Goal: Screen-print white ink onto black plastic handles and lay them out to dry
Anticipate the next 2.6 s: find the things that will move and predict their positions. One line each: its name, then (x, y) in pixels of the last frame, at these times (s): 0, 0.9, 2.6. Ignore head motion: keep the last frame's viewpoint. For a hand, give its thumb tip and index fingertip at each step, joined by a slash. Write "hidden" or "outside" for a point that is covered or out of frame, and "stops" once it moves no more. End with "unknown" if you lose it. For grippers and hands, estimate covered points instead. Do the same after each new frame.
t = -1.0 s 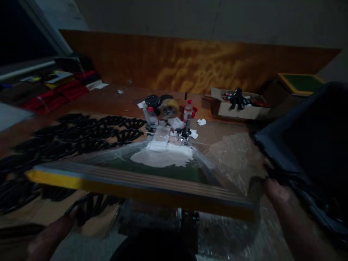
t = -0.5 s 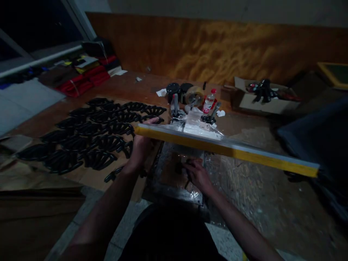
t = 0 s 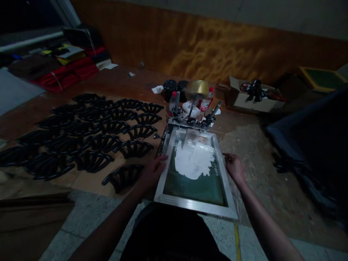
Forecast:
small ink squeegee: (226, 156) (187, 150) (184, 176)
right hand: (220, 151)/(220, 147) (190, 154)/(187, 149) (189, 179)/(185, 177)

